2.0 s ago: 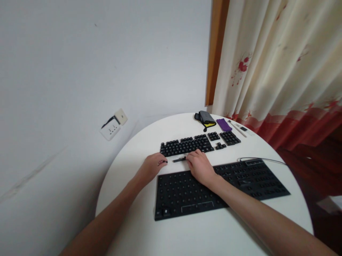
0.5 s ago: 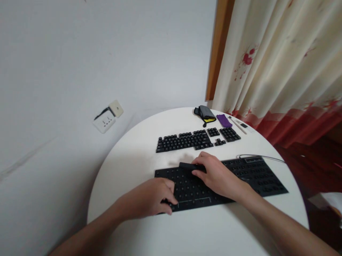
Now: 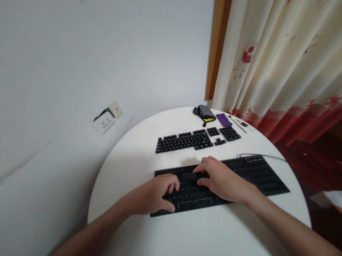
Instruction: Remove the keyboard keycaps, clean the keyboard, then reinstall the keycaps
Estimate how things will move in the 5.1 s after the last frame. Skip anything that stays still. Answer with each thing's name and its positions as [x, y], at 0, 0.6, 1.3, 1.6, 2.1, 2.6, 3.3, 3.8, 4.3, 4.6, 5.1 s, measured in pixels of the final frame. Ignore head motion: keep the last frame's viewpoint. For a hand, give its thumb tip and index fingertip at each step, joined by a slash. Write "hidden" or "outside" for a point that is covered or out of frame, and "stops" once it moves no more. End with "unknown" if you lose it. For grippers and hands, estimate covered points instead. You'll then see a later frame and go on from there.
long black spacebar keycap: [194, 176] [193, 192] [191, 198] [192, 200] [192, 202] [192, 203] [194, 202] [180, 204] stops
left hand: [172, 209]/[176, 196] [183, 197]/[183, 186] [182, 198]/[186, 196] [183, 203]/[185, 201] [182, 206]/[183, 204] [187, 208]/[185, 206] [189, 198]/[193, 186] [190, 209]/[198, 181] [172, 209]/[189, 172] [179, 177]/[185, 163] [196, 155]/[196, 148]
right hand: [199, 181]/[194, 174] [196, 200]/[193, 194] [204, 196]/[196, 198] [203, 200]/[198, 201] [204, 203]/[201, 204] [202, 201]/[203, 204] [208, 198]/[211, 188] [214, 181]/[218, 177] [203, 184]/[206, 178] [203, 160]/[203, 159] [205, 153]/[202, 145]

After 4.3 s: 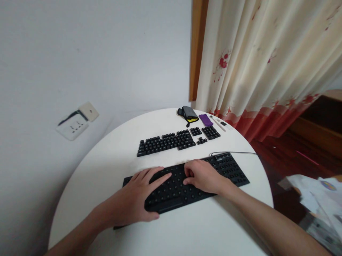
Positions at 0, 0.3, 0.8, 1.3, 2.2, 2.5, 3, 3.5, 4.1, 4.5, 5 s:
small black keycap: [181, 148] [181, 148] [181, 148] [179, 150] [179, 179] [184, 195] [183, 199] stops
small black keycap: [185, 146] [185, 146] [185, 146] [183, 148] [189, 149] [191, 158] [191, 175] [192, 192] [191, 197] stops
left hand: [154, 214]/[171, 174] [160, 180]/[167, 165] [179, 156]/[180, 149] [178, 156]/[180, 147] [182, 182]/[189, 176] [183, 200]/[193, 194] [184, 203]/[192, 198] [186, 200]/[193, 198] [183, 200]/[189, 200] [184, 199]/[190, 198] [184, 199]/[190, 198]
right hand: [185, 184]/[189, 178] [186, 160]/[185, 160] [188, 154]/[185, 145] [187, 154]/[183, 148] [190, 151]/[189, 150] [192, 160]/[190, 157] [193, 179]/[190, 176] [198, 195]/[191, 194] [196, 197]/[195, 201] stops

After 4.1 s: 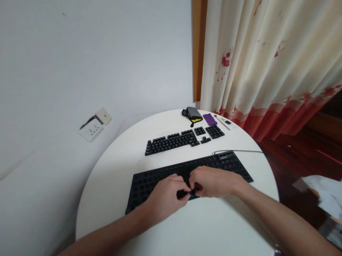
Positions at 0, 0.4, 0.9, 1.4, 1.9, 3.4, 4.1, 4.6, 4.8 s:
small black keycap: [193, 144] [193, 144] [193, 144] [193, 144] hidden [181, 158] [190, 157] [193, 158] [193, 159]
left hand: [186, 195]/[192, 195] [187, 194]/[193, 193] [187, 194]/[193, 193] [189, 197]/[190, 199] [190, 187]/[191, 191] [180, 168]/[183, 162] [189, 183]/[193, 177] [203, 193]/[205, 189] [204, 193]/[205, 190]
right hand: [199, 192]/[197, 196] [201, 192]/[199, 194] [199, 193]/[196, 195] [196, 193]/[197, 186] [192, 156]/[192, 153] [186, 160]/[180, 159] [191, 157]/[188, 156] [195, 159]/[191, 158] [195, 159]/[191, 158]

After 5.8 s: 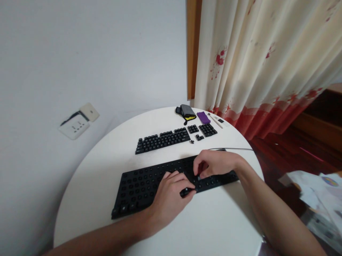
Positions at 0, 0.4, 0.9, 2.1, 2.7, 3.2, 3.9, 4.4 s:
small black keycap: [198, 177] [197, 184] [198, 186] [200, 185] [200, 184] [195, 187] stops
left hand: [193, 190]/[195, 190] [192, 190]/[195, 190] [193, 190]/[195, 190] [192, 192]/[196, 192] [192, 192]/[196, 193] [188, 188]/[194, 186] [183, 157]/[186, 156] [193, 142]/[196, 141]
right hand: [202, 176]/[195, 177] [203, 185]/[197, 184] [205, 184]/[198, 185] [199, 187]/[202, 175] [199, 186]/[202, 176] [201, 140]/[200, 141] [202, 142]/[198, 136] [202, 142]/[198, 140]

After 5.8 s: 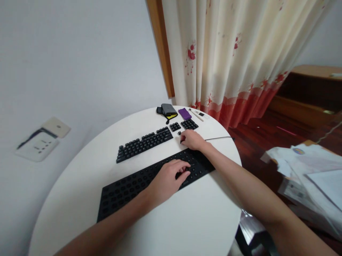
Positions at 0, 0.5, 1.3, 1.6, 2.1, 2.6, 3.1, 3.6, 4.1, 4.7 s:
small black keycap: [186, 169] [192, 176] [191, 178] hidden hidden hidden hidden hidden hidden [184, 180]
black arrow keycap: [182, 141] [182, 140] [181, 141] [178, 136] [197, 171] [194, 175] [195, 176] [194, 177] [192, 179] [192, 179]
left hand: [188, 172]/[191, 168] [193, 179]/[196, 176] [192, 183]/[195, 176] [192, 183]/[194, 177] [190, 182]/[194, 178] [190, 182]/[194, 179] [190, 181]/[194, 178] [190, 181]/[192, 181] [187, 177]/[192, 173] [177, 133]/[178, 130]
right hand: [183, 143]/[182, 142] [183, 143]/[182, 142] [182, 143]/[180, 141] [179, 138]/[177, 135] [199, 172]/[197, 170] [198, 177]/[194, 177] [201, 175]/[196, 173] [199, 177]/[199, 181] [202, 173]/[196, 172] [188, 135]/[186, 133]

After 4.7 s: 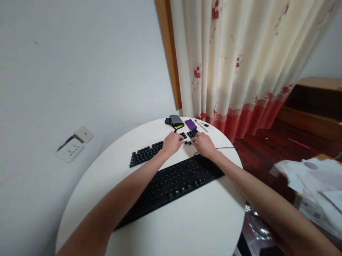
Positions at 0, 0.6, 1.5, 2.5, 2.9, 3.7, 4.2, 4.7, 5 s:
black arrow keycap: [186, 142] [186, 142] [198, 175] [201, 177] [201, 178] hidden hidden [206, 179] [206, 179]
black arrow keycap: [190, 143] [190, 144] [207, 175] [206, 177] [206, 179] [206, 181] [210, 177] stops
left hand: [184, 142]/[185, 140] [187, 144]/[188, 144] [199, 174]/[201, 176] [201, 179]/[202, 179] [200, 180]/[201, 180] [204, 186]/[203, 188] [199, 174]/[201, 170] [194, 141]/[195, 137] [196, 141]/[197, 140]
right hand: [194, 144]/[192, 143] [190, 145]/[189, 145] [208, 179]/[206, 177] [207, 180]/[205, 183] [207, 180]/[209, 187] [207, 180]/[208, 187] [216, 169]/[209, 165] [204, 137]/[200, 136] [203, 139]/[199, 138]

